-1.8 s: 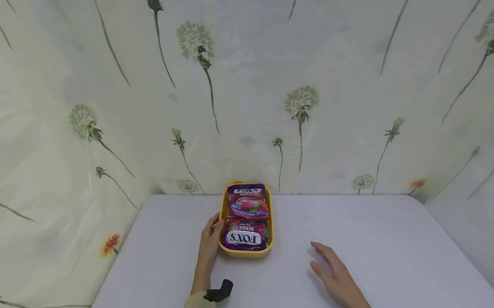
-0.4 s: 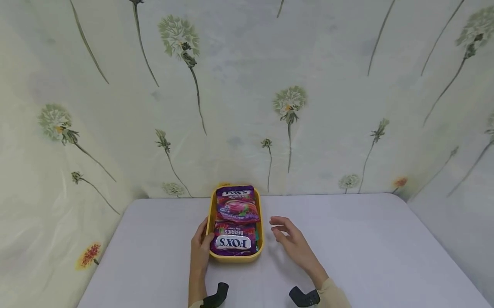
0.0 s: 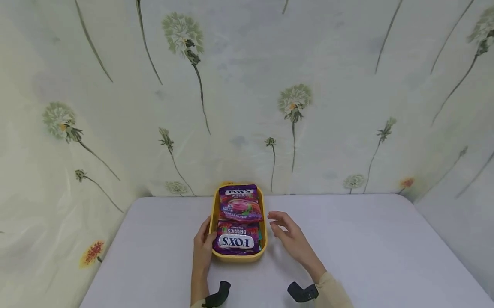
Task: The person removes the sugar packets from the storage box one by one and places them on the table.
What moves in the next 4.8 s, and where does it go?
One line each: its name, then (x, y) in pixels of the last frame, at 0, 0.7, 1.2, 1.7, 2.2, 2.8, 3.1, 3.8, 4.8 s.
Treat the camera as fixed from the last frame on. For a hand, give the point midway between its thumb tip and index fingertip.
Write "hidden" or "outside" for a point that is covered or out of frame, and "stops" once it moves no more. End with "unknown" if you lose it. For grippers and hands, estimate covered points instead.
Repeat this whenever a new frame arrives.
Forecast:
purple Fox's berries candy packet: (240, 204) (239, 204) (239, 203) (239, 203) (238, 202) (238, 201) (238, 200) (241, 201) (251, 202)
right hand: (277, 216) (265, 209) (262, 205) (261, 202) (257, 199) (255, 198) (257, 197) (262, 200) (273, 200)

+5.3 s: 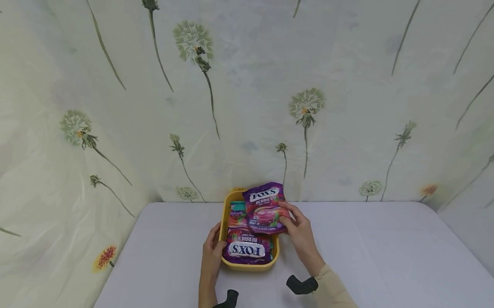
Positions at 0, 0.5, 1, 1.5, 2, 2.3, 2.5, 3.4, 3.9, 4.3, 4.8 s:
purple Fox's berries candy packet: (266, 209) (270, 208) (276, 208) (280, 209) (283, 208) (283, 208) (285, 208) (291, 209) (295, 212) (295, 215) (295, 220)
right hand: (288, 207) (293, 206) (298, 206) (303, 206) (306, 205) (307, 205) (308, 204) (315, 206) (318, 208) (316, 212) (313, 220)

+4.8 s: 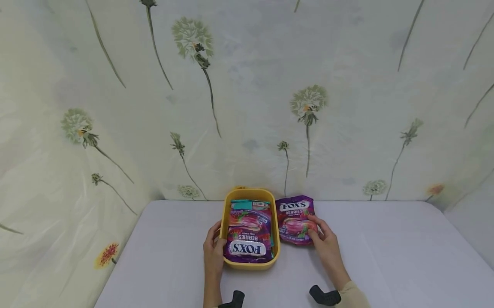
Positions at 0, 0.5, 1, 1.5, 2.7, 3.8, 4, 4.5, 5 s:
right hand: (316, 219) (315, 222) (327, 235) (340, 259) (273, 225) (265, 222) (264, 223) (261, 226) (258, 227)

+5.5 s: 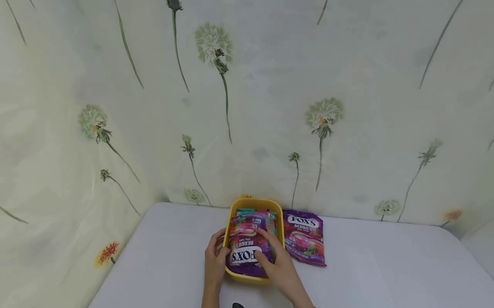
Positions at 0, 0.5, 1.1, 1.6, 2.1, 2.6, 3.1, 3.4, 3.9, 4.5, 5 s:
purple Fox's berries candy packet: (249, 245) (252, 244) (265, 241) (274, 237) (286, 235) (293, 233) (306, 232) (312, 231) (320, 233) (323, 233) (328, 233)
right hand: (266, 235) (273, 235) (289, 229) (300, 226) (313, 225) (320, 223) (335, 223) (343, 223) (349, 224) (356, 226) (361, 227)

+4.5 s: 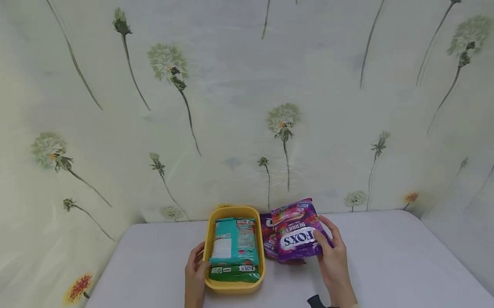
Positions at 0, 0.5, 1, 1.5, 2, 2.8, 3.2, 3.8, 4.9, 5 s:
purple Fox's berries candy packet: (298, 230) (303, 229) (309, 229) (319, 229) (322, 234) (324, 238) stops
right hand: (326, 219) (331, 219) (336, 220) (346, 222) (345, 224) (349, 237) (350, 239) (339, 227) (268, 229) (265, 230)

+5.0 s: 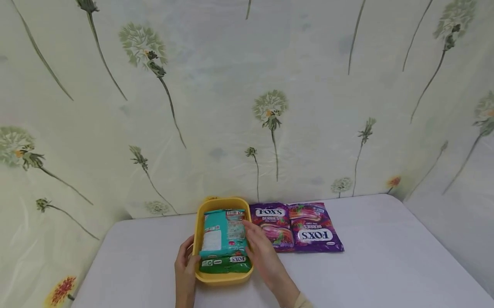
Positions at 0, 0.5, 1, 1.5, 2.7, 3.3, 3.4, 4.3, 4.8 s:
right hand: (255, 222) (241, 227) (240, 228) (241, 227) (239, 226) (232, 230) (232, 230) (231, 232) (234, 228)

